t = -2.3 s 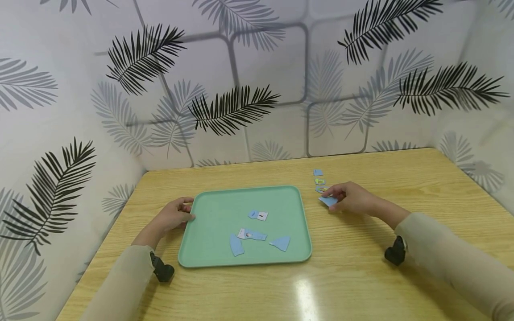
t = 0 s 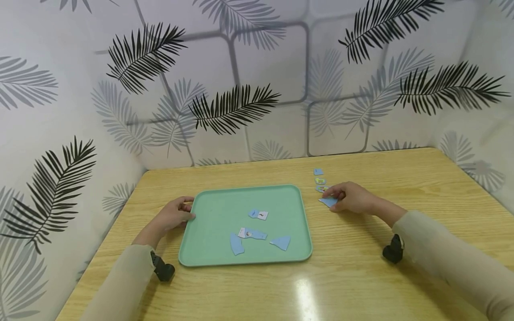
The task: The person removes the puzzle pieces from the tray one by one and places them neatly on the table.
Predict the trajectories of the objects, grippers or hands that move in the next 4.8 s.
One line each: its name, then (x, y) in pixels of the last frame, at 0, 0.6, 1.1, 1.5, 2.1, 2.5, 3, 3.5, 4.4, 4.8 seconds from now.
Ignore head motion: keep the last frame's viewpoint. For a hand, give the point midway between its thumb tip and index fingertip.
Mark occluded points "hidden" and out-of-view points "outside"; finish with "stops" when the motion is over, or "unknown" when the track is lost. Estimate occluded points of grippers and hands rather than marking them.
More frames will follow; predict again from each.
right hand: (323, 199) (320, 195) (311, 193) (297, 196) (274, 201) (266, 206) (261, 210) stops

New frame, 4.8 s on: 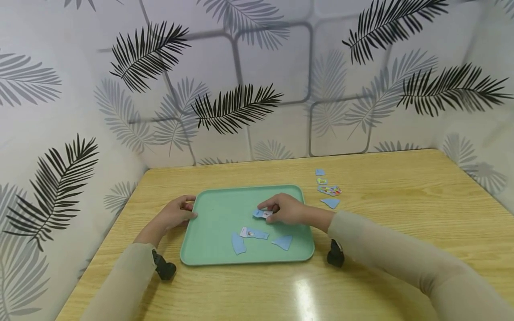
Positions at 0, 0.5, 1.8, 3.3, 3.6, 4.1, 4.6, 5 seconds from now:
short blue and white puzzle piece: (263, 214) (267, 214) (298, 206) (334, 214) stops
right hand: (263, 210) (267, 210) (296, 203) (329, 209) stops

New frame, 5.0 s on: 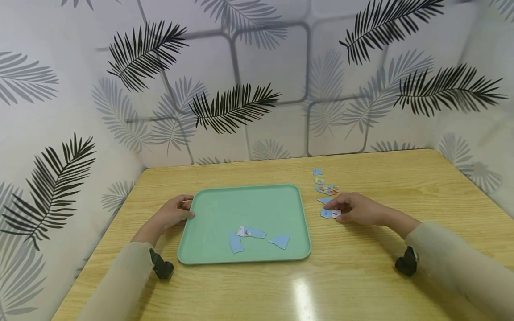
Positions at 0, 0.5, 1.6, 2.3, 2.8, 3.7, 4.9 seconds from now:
right hand: (326, 209) (325, 209) (323, 206) (304, 210) (287, 223) (278, 237) (277, 238)

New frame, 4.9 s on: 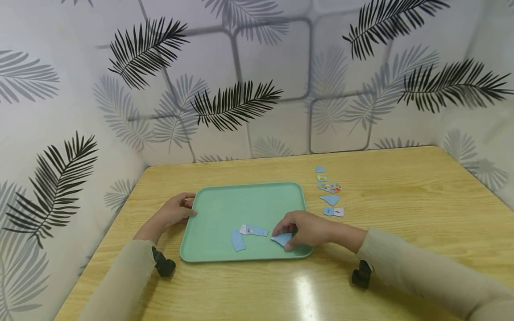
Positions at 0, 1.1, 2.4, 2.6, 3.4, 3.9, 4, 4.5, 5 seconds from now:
light blue triangular puzzle piece: (283, 239) (303, 224) (336, 224) stops
right hand: (279, 236) (297, 221) (327, 220) stops

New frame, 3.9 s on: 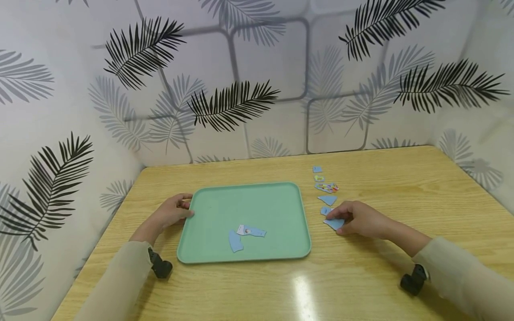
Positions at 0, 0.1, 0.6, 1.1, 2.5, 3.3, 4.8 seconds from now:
right hand: (326, 220) (326, 220) (327, 220) (327, 220) (291, 216) (261, 225) (252, 227)

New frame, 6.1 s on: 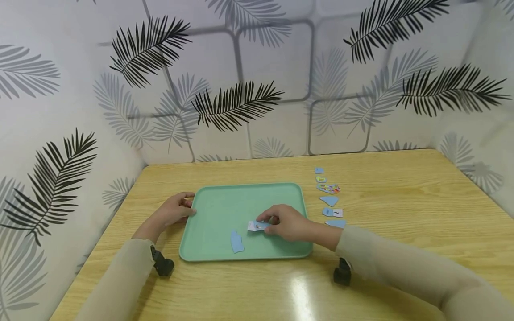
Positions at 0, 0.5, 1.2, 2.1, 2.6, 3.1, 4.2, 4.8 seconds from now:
long blue and white puzzle piece: (261, 226) (273, 223) (301, 222) (331, 228) (340, 235) (342, 240) stops
right hand: (262, 221) (274, 219) (299, 218) (326, 223) (334, 228) (336, 232) stops

